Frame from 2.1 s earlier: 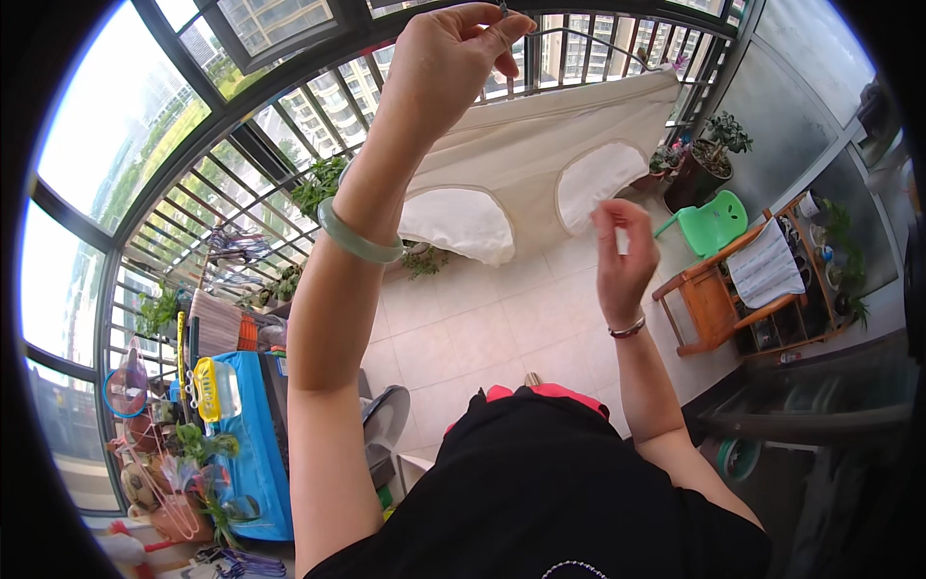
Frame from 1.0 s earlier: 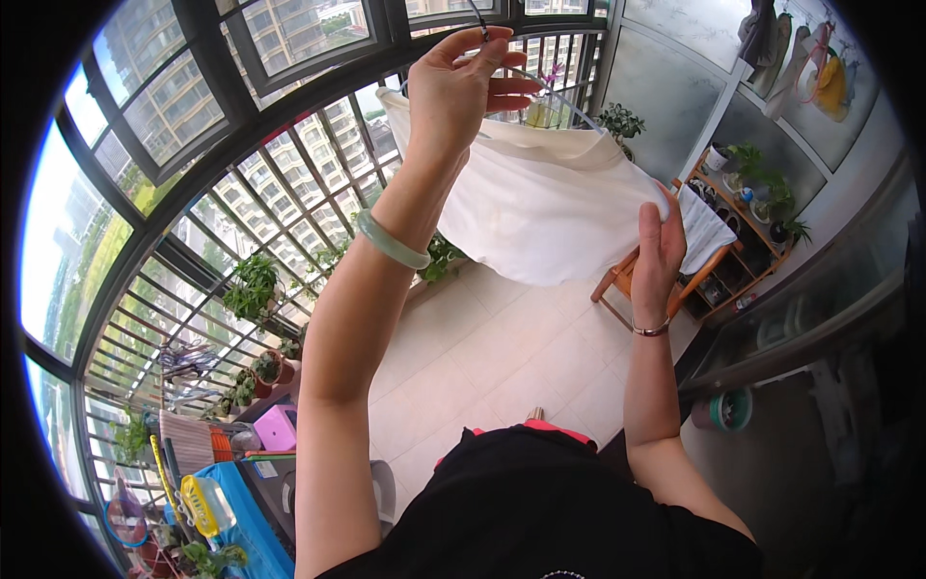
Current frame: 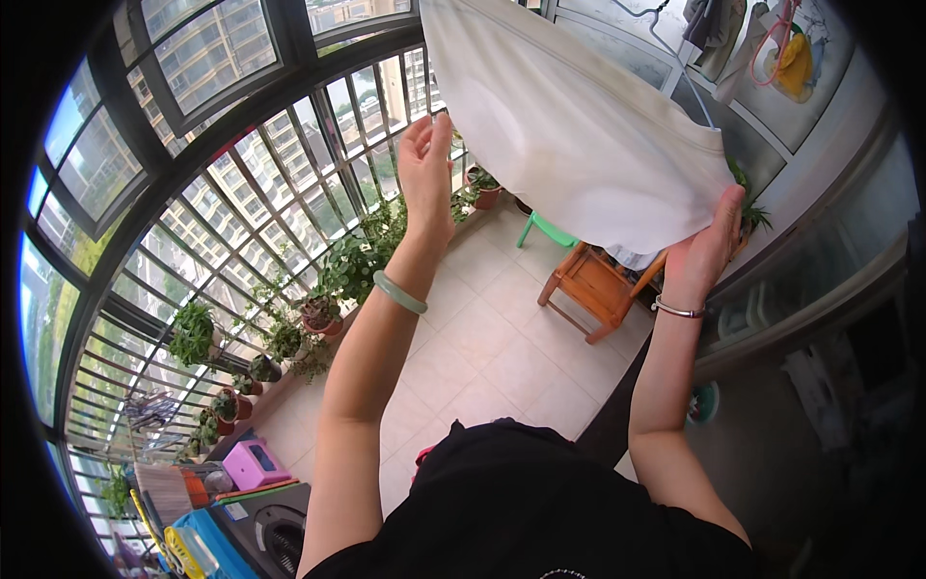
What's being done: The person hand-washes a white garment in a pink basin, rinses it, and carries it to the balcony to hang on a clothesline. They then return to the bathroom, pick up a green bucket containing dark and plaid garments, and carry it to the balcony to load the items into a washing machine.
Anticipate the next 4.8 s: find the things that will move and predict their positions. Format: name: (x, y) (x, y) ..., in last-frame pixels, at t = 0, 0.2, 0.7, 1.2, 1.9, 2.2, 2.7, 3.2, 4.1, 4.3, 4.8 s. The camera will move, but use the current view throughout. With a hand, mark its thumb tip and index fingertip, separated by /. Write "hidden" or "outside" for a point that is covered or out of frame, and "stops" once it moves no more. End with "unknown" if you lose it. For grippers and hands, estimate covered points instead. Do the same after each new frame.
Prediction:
white underwear: (576, 138) (589, 147) (598, 161) (606, 161) (608, 159) (599, 168) (579, 189) (547, 148) (550, 140) (547, 144) (539, 144)
light blue wire hanger: (651, 32) (666, 48) (677, 64) (686, 71) (677, 67) (648, 63) (597, 74) (587, 68) (582, 45) (583, 43) (583, 51)
left hand: (447, 115)/(441, 117) (499, 155)/(508, 159) (477, 169)/(490, 175) (491, 169)/(501, 173) (496, 170)/(493, 170) (515, 116)/(520, 104) (632, 110)/(634, 121) (540, 76)/(551, 94) (481, 45)/(488, 47) (480, 53)/(480, 57) (470, 48)/(476, 55)
right hand: (744, 189)/(721, 171) (747, 197)/(726, 179) (756, 210)/(732, 192) (754, 209)/(729, 191) (754, 214)/(733, 198) (724, 220)/(710, 203) (619, 212)/(635, 190) (668, 174)/(679, 167) (695, 172)/(682, 164) (693, 172)/(678, 165) (675, 167)/(656, 175)

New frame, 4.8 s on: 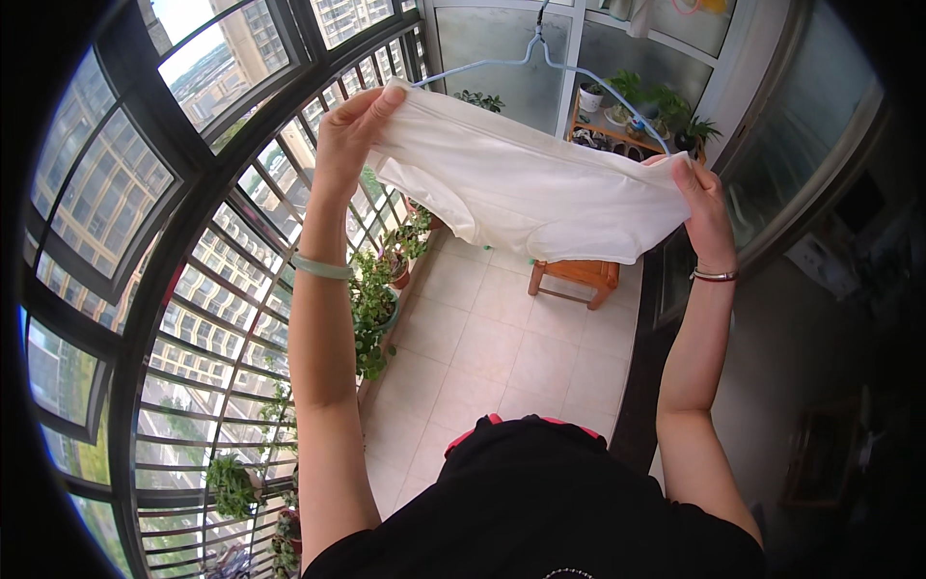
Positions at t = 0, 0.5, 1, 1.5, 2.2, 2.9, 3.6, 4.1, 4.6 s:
white underwear: (524, 181) (522, 175) (517, 125) (581, 46) outside outside outside outside outside
light blue wire hanger: (537, 51) (552, 35) (540, 8) outside outside outside hidden hidden hidden
left hand: (394, 89)/(399, 93) (366, 88)/(373, 89) (449, 108)/(461, 123) (460, 48)/(483, 68) outside outside outside unknown
right hand: (675, 159)/(650, 166) (698, 146)/(677, 140) (682, 128)/(662, 121) (701, 90)/(664, 74) outside outside outside unknown

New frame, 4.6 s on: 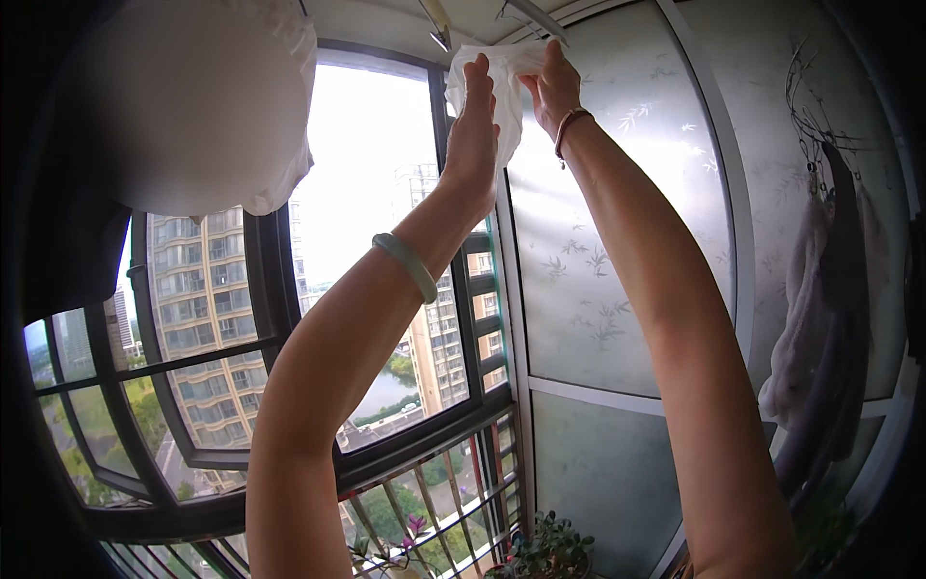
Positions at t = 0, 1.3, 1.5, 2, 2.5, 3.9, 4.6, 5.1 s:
white underwear: (503, 84) (540, 124) (538, 124) (528, 132) (529, 141) (462, 158) hidden hidden
left hand: (476, 65)/(482, 60) (511, 135)/(519, 152) (520, 137)/(514, 153) (494, 129)/(497, 140) (486, 140)/(489, 155) outside unknown
right hand: (552, 39)/(529, 47) (561, 135)/(566, 153) (554, 132)/(558, 150) (548, 130)/(554, 146) (559, 136)/(560, 151) unknown

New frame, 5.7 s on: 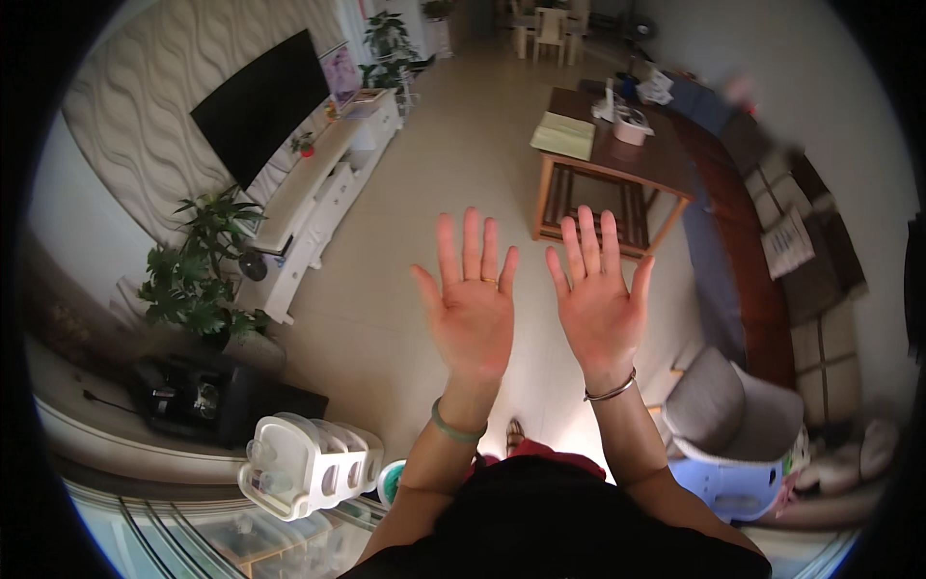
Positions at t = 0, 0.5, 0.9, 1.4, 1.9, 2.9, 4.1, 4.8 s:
left hand: (407, 271)/(445, 218) (388, 99)/(402, 82) (457, 47)/(472, 42) (456, 25)/(466, 22) (458, 10)/(464, 8) (434, 1)/outside (378, 6)/(377, 5) (344, 15)/(344, 14)

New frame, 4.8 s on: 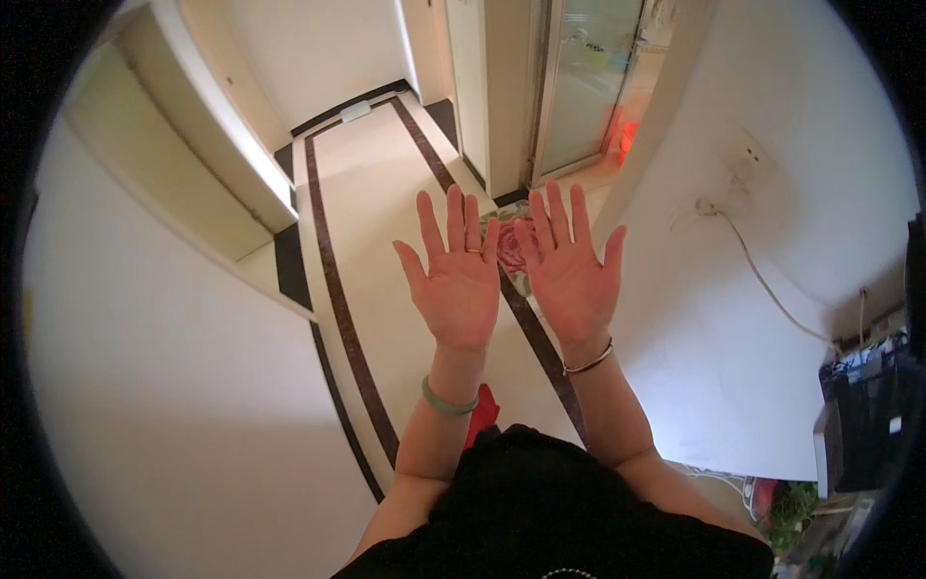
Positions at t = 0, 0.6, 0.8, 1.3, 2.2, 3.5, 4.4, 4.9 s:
left hand: (396, 239)/(424, 190) (501, 47)/(523, 39) (519, 29)/(539, 25) (617, 24)/(635, 27) unknown
right hand: (629, 223)/(576, 182) (627, 79)/(609, 60) (632, 62)/(619, 47) (688, 65)/(686, 55) (758, 105)/(756, 99) (804, 148)/(803, 147) (812, 178)/(812, 181) (801, 198)/(802, 202)

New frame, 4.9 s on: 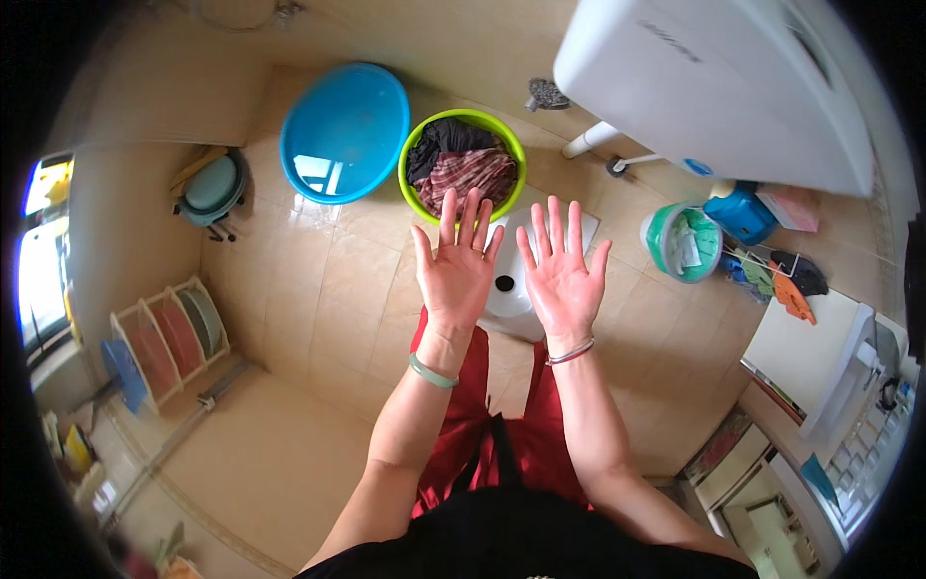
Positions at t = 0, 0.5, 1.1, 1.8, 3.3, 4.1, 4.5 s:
green bucket of dark and plaid clothes: (462, 166) (462, 166) (462, 166) (466, 191) (786, 575) (774, 576) (787, 557)
left hand: (416, 227)/(453, 190) (391, 151)/(419, 140) (390, 126)/(412, 125) (394, 139)/(412, 153) unknown
right hand: (617, 240)/(576, 201) (560, 195)/(537, 174) (559, 208)/(543, 196) (558, 226)/(534, 216) outside outside outside

